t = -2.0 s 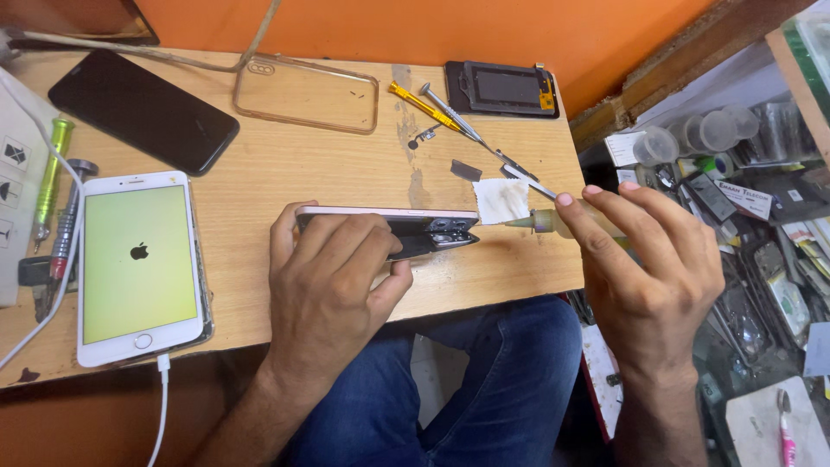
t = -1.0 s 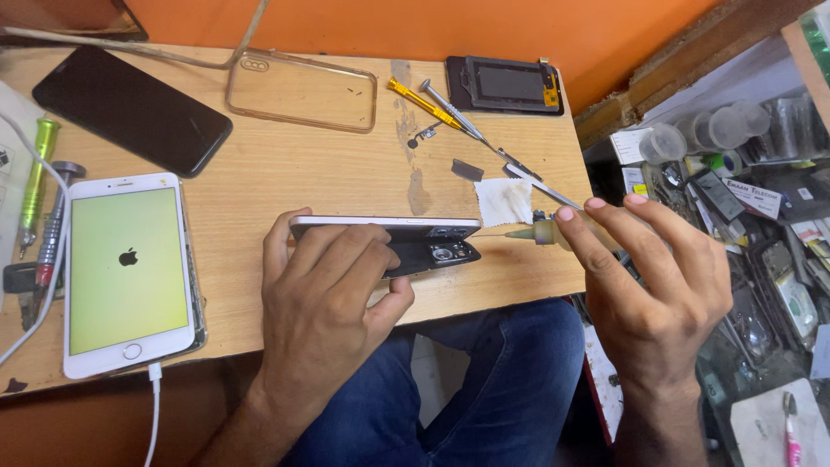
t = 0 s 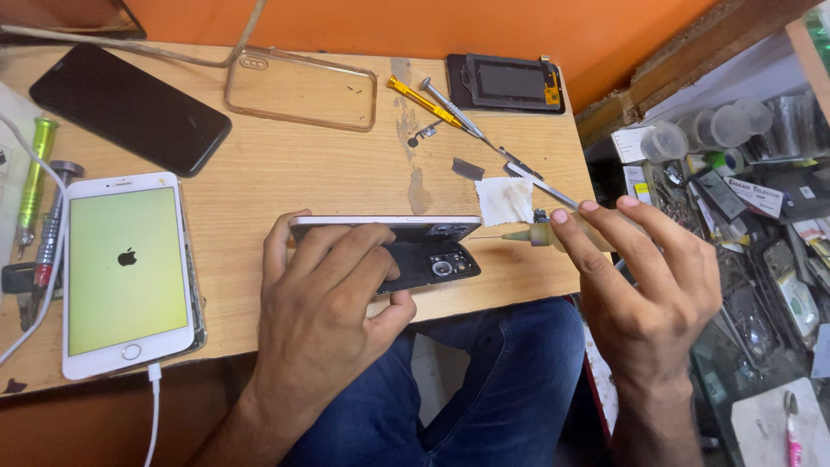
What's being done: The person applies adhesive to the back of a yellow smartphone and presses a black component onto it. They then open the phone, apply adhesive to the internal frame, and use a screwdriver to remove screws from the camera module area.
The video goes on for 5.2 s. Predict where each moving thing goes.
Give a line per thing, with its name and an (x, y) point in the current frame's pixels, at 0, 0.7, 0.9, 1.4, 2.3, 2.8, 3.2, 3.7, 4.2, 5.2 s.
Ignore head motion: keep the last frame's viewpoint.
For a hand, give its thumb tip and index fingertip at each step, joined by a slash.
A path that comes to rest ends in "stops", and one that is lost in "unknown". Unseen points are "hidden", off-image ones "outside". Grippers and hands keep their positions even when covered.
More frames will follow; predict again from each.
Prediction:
opened smartphone body with exposed battery: (385, 227) (385, 227) (385, 225) (386, 229) (391, 235) (390, 230) (385, 244) (387, 246) (392, 247) (373, 258)
black phone back cover: (393, 267) (392, 273) (391, 273) (387, 279) (386, 269) (392, 292) (405, 314) (408, 325) (423, 351) (308, 69)
squeeze bottle with green nozzle: (571, 235) (556, 239) (574, 232) (563, 122) stops
left hand: (401, 291)/(384, 280) (402, 303)/(383, 283) (401, 307)/(381, 284) (397, 321)/(379, 298) (309, 245)/(344, 230) (347, 248)/(356, 229) (364, 253)/(363, 218) (381, 251)/(365, 210) (386, 259)/(370, 209) (388, 265)/(354, 215)
right hand: (590, 227)/(559, 213) (560, 240)/(549, 213) (557, 244)/(579, 201) (544, 129)/(574, 102) (360, 305)/(346, 268) (387, 328)/(358, 295) (398, 345)/(371, 321) (391, 358)/(375, 335) (404, 377)/(390, 358) (304, 89)/(244, 53)

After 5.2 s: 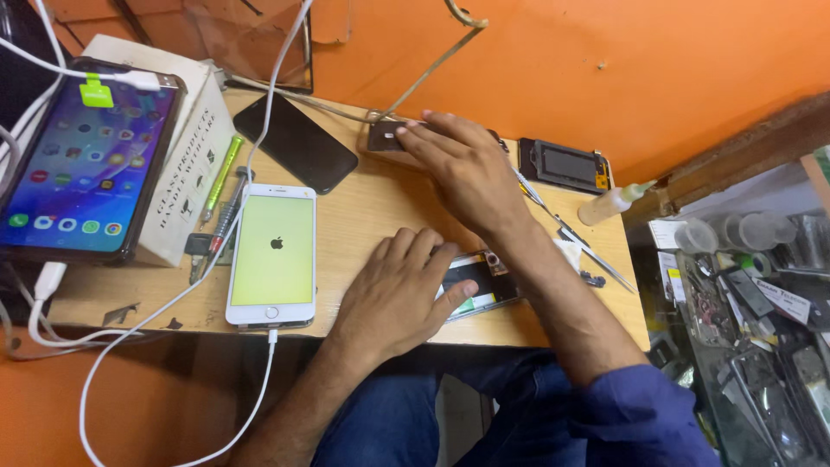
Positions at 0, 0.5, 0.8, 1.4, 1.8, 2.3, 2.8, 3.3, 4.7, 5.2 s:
black phone back cover: (428, 140) (385, 134) stops
silver precision screwdriver: (529, 189) (522, 180) (518, 175) (541, 151) (573, 256) (549, 268) (522, 281) (546, 272) (561, 273) (566, 272)
left hand: (474, 293)/(449, 251) (462, 314)/(469, 254) (459, 317)/(464, 265) (465, 325)/(477, 275) (468, 325)/(481, 277) (469, 324)/(483, 274) (468, 326)/(482, 275) (468, 326)/(480, 276) (479, 316)/(476, 275) (480, 321)/(477, 278)
right hand: (434, 154)/(403, 125) (453, 177)/(447, 162) (532, 185)/(536, 179) (552, 162)/(553, 152) (544, 274)/(613, 234) (525, 288)/(580, 250) (528, 292)/(553, 272) (546, 272)/(577, 257) (543, 282)/(598, 255) (545, 282)/(600, 257)

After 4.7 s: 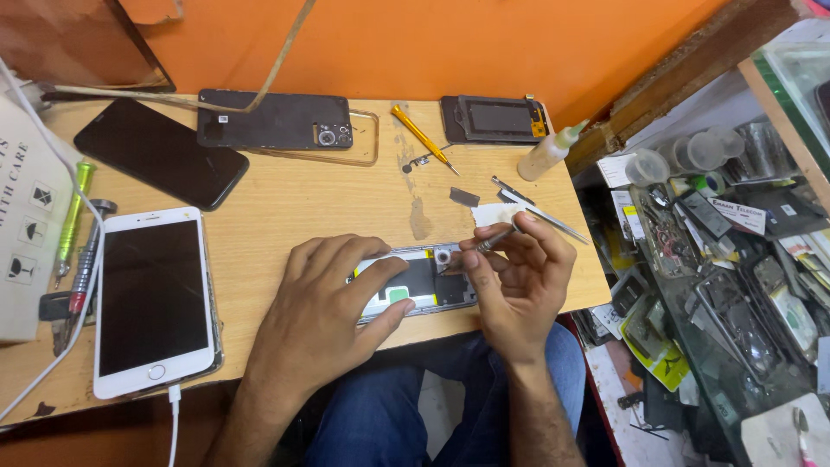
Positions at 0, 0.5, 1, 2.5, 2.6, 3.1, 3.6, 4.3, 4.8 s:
black phone back cover: (275, 121) (275, 121) (275, 121) (275, 121) (275, 121) (275, 121) (287, 118) (306, 128) (338, 133)
silver precision screwdriver: (489, 243) (495, 240) (473, 242) (466, 248) (472, 246) (523, 213) (533, 220) stops
left hand: (408, 310)/(397, 266) (409, 316)/(397, 269) (397, 317)/(384, 268) (405, 300)/(391, 279) (400, 295)/(388, 283) (357, 240)/(346, 236) (311, 148)/(295, 150) (321, 162)/(305, 165) (348, 162)/(329, 166)
right hand: (472, 257)/(522, 216) (476, 255)/(526, 217) (459, 256)/(499, 218) (439, 271)/(503, 224) (446, 268)/(515, 224) (503, 224)/(570, 187) (511, 232)/(570, 191) stops

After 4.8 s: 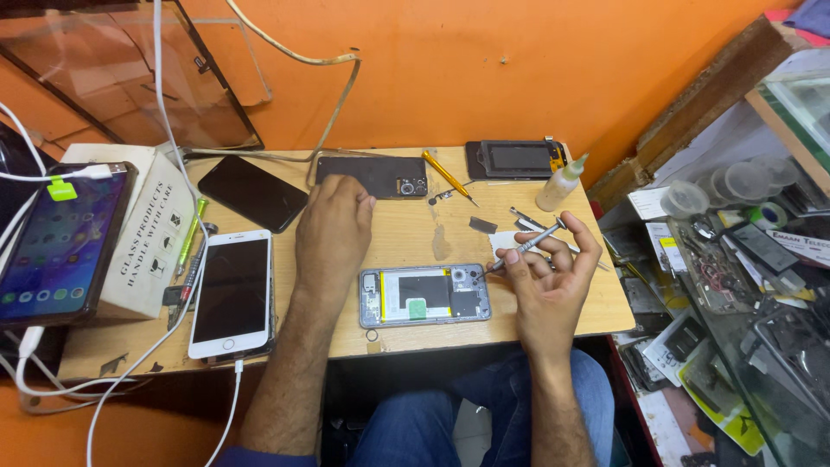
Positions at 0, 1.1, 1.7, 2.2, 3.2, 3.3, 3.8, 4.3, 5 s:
opened smartphone body with exposed battery: (423, 294) (423, 294) (423, 294) (423, 294) (422, 297) (422, 297) (421, 296) (417, 293) (403, 291)
silver precision screwdriver: (533, 241) (530, 243) (529, 244) (524, 246) (479, 229) (481, 229) (477, 231) (471, 233) (455, 232)
left hand: (374, 197)/(360, 200) (427, 194)/(394, 163) (415, 207)/(400, 173) (415, 203)/(405, 176) (407, 328)/(393, 271) (408, 329)/(395, 271) (410, 331)/(397, 274) (411, 329)/(397, 273) (259, 387)/(237, 391)
right hand: (511, 254)/(565, 216) (509, 256)/(564, 217) (509, 255)/(563, 217) (503, 257)/(558, 218) (467, 248)/(499, 199) (468, 248)/(500, 200) (462, 248)/(493, 204) (458, 251)/(487, 205) (458, 226)/(473, 207)

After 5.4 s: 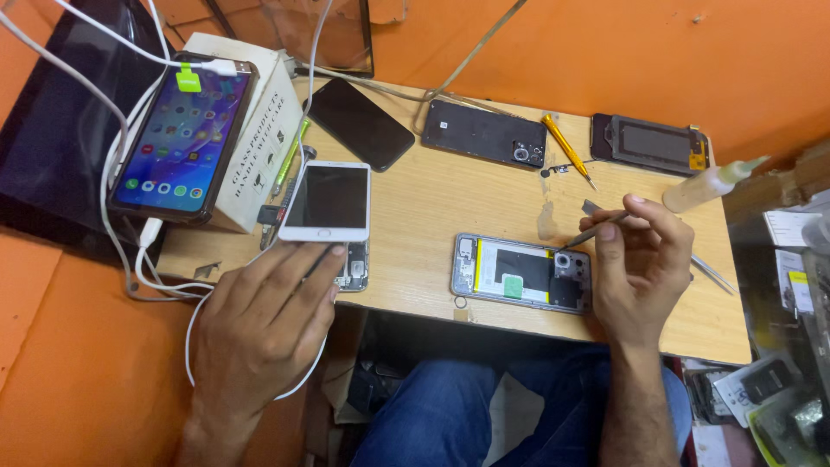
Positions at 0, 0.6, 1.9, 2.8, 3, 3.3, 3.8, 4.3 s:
opened smartphone body with exposed battery: (521, 274) (521, 274) (521, 274) (521, 274) (521, 274) (521, 274) (525, 281) (539, 282)
silver precision screwdriver: (594, 231) (598, 233) (600, 233) (600, 233) (596, 231) (607, 232) (598, 238) (652, 238)
white iPhone with loose screen: (327, 201) (326, 197) (333, 214) (345, 234) stops
left hand: (326, 293)/(331, 254) (387, 290)/(351, 240) (403, 285)/(357, 242) (412, 335)/(388, 355) (479, 363)/(458, 360) (519, 321)/(514, 268) (530, 330)/(536, 244) (559, 283)/(554, 254)
right hand: (601, 223)/(634, 202) (601, 231)/(637, 213) (592, 243)/(630, 216) (587, 238)/(630, 213) (593, 243)/(627, 215) (590, 235)/(630, 216) (587, 246)/(626, 213) (626, 245)/(703, 215)

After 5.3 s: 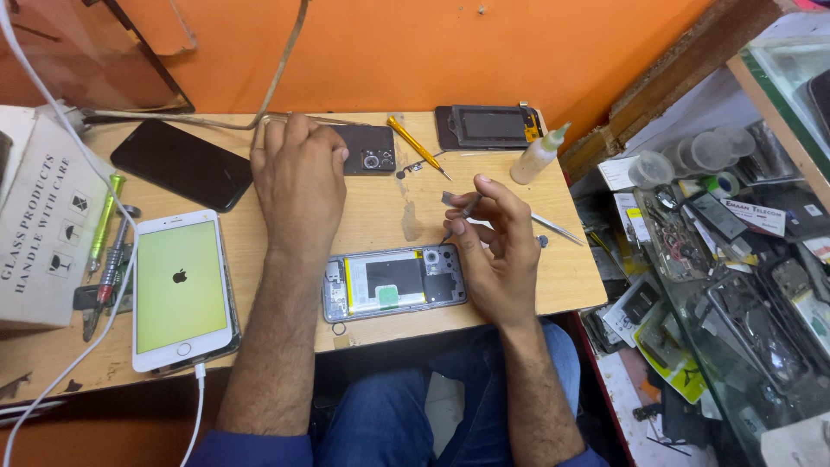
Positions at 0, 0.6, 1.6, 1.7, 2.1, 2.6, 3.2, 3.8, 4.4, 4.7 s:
silver precision screwdriver: (466, 211) (466, 213) (462, 214) (457, 217) (440, 221) (446, 216) (460, 206) (477, 207) (476, 207) (460, 217)
left hand: (348, 152)/(340, 151) (314, 140)/(310, 138) (404, 322)/(372, 255) (404, 322)/(371, 255) (405, 318)/(370, 255) (405, 319)/(371, 254) (403, 321)/(371, 255) (403, 251)/(393, 231) (391, 253)/(385, 241) (394, 258)/(388, 246)
right hand: (455, 222)/(479, 179) (452, 227)/(475, 186) (452, 226)/(473, 184) (454, 229)/(466, 190) (447, 210)/(445, 188) (451, 213)/(455, 185) (451, 229)/(474, 176) (462, 221)/(499, 169) (459, 224)/(495, 172) (450, 231)/(474, 180)

